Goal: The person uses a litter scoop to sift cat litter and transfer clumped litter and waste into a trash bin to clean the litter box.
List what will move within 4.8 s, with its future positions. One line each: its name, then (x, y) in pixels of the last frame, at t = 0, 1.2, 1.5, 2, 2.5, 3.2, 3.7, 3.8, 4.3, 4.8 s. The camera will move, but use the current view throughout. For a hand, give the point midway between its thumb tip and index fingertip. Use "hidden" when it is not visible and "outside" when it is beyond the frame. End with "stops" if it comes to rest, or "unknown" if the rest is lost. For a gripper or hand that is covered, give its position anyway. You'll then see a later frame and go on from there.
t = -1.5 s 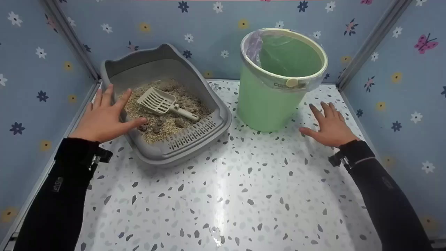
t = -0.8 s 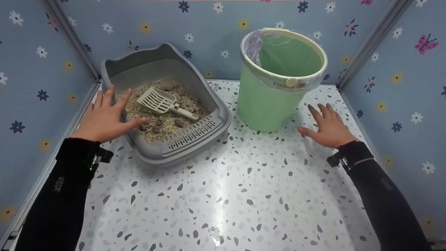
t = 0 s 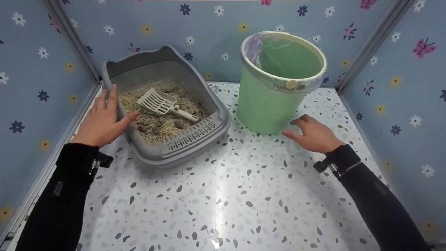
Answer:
gray plastic litter box: (167, 107) (166, 107) (166, 107) (166, 107) (173, 109) (186, 110) (190, 111) stops
left hand: (122, 96) (113, 102) (116, 102) (119, 100) (125, 99) (141, 96) (146, 95) (146, 95) (145, 98) (147, 108)
right hand: (281, 125) (220, 111) (217, 113) (217, 114) (221, 122) (229, 136) (231, 143) (231, 144) (233, 138) (231, 135)

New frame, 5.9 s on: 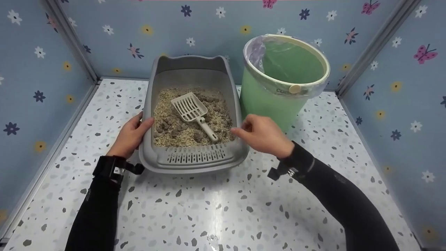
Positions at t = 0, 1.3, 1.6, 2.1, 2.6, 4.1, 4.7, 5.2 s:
beige slotted litter scoop: (194, 114) (194, 114) (195, 114) (196, 111) (203, 109) hidden (228, 125) (222, 129)
right hand: (232, 130) (204, 127) (204, 129) (204, 118) (215, 109) (212, 103) (227, 102) (226, 113)

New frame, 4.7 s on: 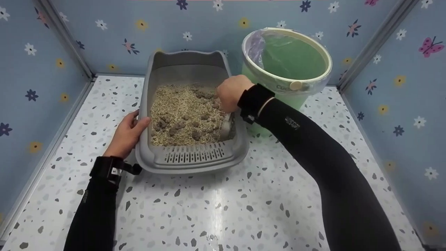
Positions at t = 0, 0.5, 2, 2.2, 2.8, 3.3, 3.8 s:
beige slotted litter scoop: (226, 123) (220, 127) (187, 122) (185, 123) (180, 122) stops
right hand: (225, 100) (224, 110) (194, 117) (190, 116) (185, 117) stops

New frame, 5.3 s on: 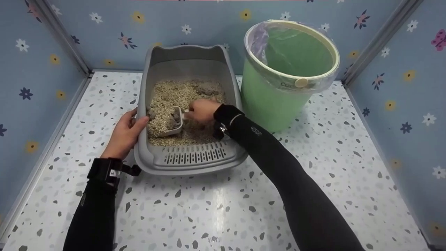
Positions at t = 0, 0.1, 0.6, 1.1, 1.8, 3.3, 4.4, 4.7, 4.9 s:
beige slotted litter scoop: (176, 120) (177, 120) (176, 122) (175, 122) (175, 119) (174, 115) (175, 111) (181, 100) (186, 94)
bunch of gray litter clumps: (170, 120) (171, 120) (169, 122) (169, 122) (168, 120) (167, 115) (168, 111) (171, 99) (177, 92)
right hand: (184, 114) (185, 114) (185, 115) (184, 115) (183, 114) (185, 113) (186, 108) (190, 103) (197, 99)

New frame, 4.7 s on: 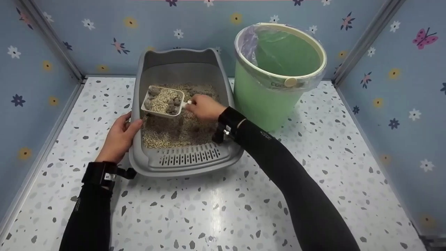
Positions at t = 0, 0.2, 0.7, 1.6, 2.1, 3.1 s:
beige slotted litter scoop: (174, 102) (179, 97) (201, 97) (202, 98) (202, 102) (201, 98)
bunch of gray litter clumps: (165, 102) (171, 95) (194, 94) (195, 94) (197, 101) (197, 95)
right hand: (184, 105) (191, 101) (209, 104) (207, 109) (206, 112) (205, 108)

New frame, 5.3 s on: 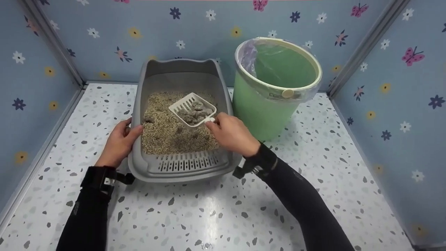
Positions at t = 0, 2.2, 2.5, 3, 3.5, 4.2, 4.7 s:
beige slotted litter scoop: hidden (204, 120) (206, 120) (208, 118) (222, 90) (288, 54) (288, 63)
bunch of gray litter clumps: hidden (199, 119) (201, 119) (202, 117) (215, 88) (279, 51) (284, 62)

